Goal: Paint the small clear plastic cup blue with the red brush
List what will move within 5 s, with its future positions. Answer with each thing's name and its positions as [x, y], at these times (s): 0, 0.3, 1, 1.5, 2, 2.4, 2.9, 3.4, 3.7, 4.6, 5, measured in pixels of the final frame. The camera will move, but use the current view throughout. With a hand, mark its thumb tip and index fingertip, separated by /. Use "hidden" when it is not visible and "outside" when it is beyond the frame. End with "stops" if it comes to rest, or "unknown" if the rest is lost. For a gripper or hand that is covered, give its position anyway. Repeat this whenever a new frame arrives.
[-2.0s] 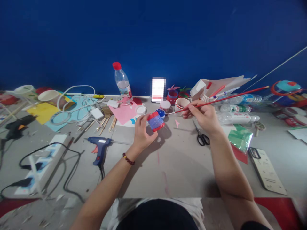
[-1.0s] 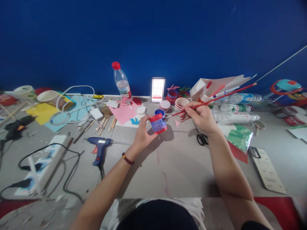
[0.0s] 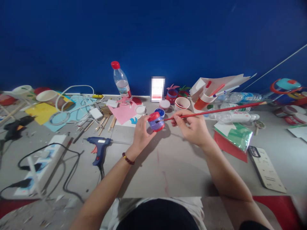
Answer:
long red paintbrush: [210, 112] [210, 106] [207, 113] [205, 116] [211, 116] [216, 112] [215, 119] [218, 108] [216, 119] [196, 124] [183, 123]
left hand: [156, 129]/[151, 117] [155, 129]/[150, 117] [155, 130]/[152, 118] [155, 129]/[150, 117] [154, 128]/[148, 116] [154, 127]/[147, 116] [155, 127]/[147, 116] [154, 128]/[146, 116] [155, 127]/[146, 116] [160, 132]/[147, 115] [160, 136]/[152, 114]
right hand: [175, 117]/[173, 123] [180, 110]/[179, 115] [174, 118]/[171, 123] [175, 117]/[173, 122] [175, 120]/[172, 125] [180, 115]/[178, 120] [175, 123]/[172, 129] [183, 112]/[180, 117] [177, 120]/[175, 125] [180, 112]/[175, 107] [167, 131]/[170, 115]

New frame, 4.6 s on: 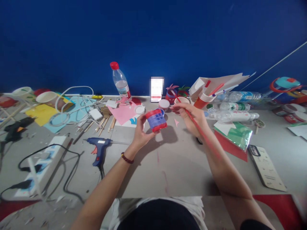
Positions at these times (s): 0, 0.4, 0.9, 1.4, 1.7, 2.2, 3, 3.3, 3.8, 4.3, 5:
small red and blue painted plastic cup: [156, 121] [158, 121] [163, 125] [160, 122] [158, 121] [160, 122] [158, 122] [159, 122] [158, 121] stops
long red paintbrush: [194, 123] [181, 122] [175, 131] [216, 113] [233, 114] [230, 112] [227, 102] [227, 102] [220, 107] [222, 102] [218, 106]
left hand: [159, 131]/[146, 114] [159, 136]/[151, 114] [163, 138]/[156, 115] [160, 135]/[151, 115] [158, 133]/[148, 115] [161, 133]/[152, 116] [160, 132]/[151, 116] [160, 131]/[151, 116] [160, 130]/[151, 116] stops
right hand: [179, 112]/[174, 106] [166, 130]/[169, 114] [165, 134]/[161, 120] [196, 103]/[183, 100] [192, 109]/[186, 109] [181, 115]/[177, 116] [183, 110]/[180, 117] [182, 111]/[179, 116] [178, 112]/[175, 117] [183, 108]/[181, 113] [180, 112]/[176, 119]

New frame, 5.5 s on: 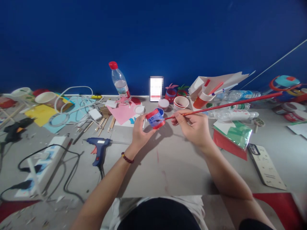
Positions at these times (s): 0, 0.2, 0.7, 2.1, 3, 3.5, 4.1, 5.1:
long red paintbrush: [218, 107] [218, 103] [222, 113] [227, 104] [222, 103] [224, 115] [226, 102] [220, 107]
right hand: [177, 115]/[172, 121] [179, 111]/[176, 118] [176, 117]/[171, 122] [180, 112]/[176, 119] [179, 111]/[176, 118] [176, 118]/[171, 124] [183, 108]/[180, 114] [177, 113]/[173, 120]

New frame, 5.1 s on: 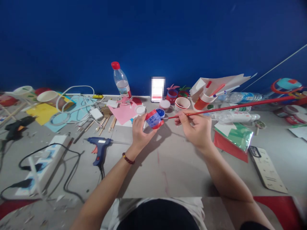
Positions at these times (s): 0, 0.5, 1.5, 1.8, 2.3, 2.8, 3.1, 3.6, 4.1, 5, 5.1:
small red and blue painted plastic cup: [154, 119] [155, 120] [154, 119] [152, 121] [153, 122] [146, 114] [146, 114] [155, 118] [160, 122] stops
long red paintbrush: [224, 109] [217, 103] [228, 99] [217, 103] [219, 105] [221, 103] [221, 102] [220, 103] [211, 104] [211, 104] [213, 102]
left hand: [157, 127]/[148, 114] [158, 127]/[150, 115] [154, 127]/[151, 115] [151, 130]/[154, 117] [151, 133]/[153, 114] [139, 116]/[150, 119] [139, 115]/[149, 118] [154, 125]/[152, 116] [157, 129]/[153, 116] stops
right hand: [180, 114]/[176, 121] [179, 109]/[177, 117] [200, 98]/[193, 104] [200, 101]/[192, 104] [199, 104]/[190, 108] [200, 101]/[191, 105] [199, 100]/[189, 106] [199, 99]/[192, 103] [184, 109]/[182, 114] [180, 112]/[178, 117] [182, 110]/[181, 115]

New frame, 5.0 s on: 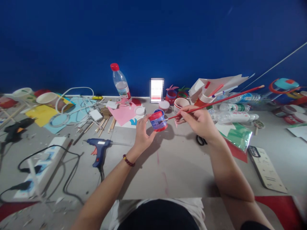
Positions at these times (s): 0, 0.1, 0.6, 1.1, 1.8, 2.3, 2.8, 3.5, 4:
long red paintbrush: [209, 105] [211, 103] [206, 105] [210, 103] [203, 106] [213, 101] [209, 103] [207, 104] [205, 104]
right hand: [179, 113]/[178, 118] [181, 111]/[180, 116] [178, 113]/[177, 118] [184, 110]/[182, 114] [179, 112]/[178, 117] [183, 109]/[183, 113] [179, 112]/[180, 117] stops

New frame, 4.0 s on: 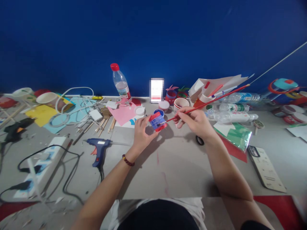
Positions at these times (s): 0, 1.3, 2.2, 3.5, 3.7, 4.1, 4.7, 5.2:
long red paintbrush: [204, 104] [214, 101] [204, 102] [207, 100] [207, 101] [203, 102] [204, 102] [206, 101]
right hand: [177, 113]/[177, 118] [184, 109]/[182, 112] [178, 110]/[178, 113] [180, 109]/[179, 112] [179, 111]/[177, 113] [176, 112]/[175, 115] [178, 112]/[176, 115] [178, 111]/[177, 114]

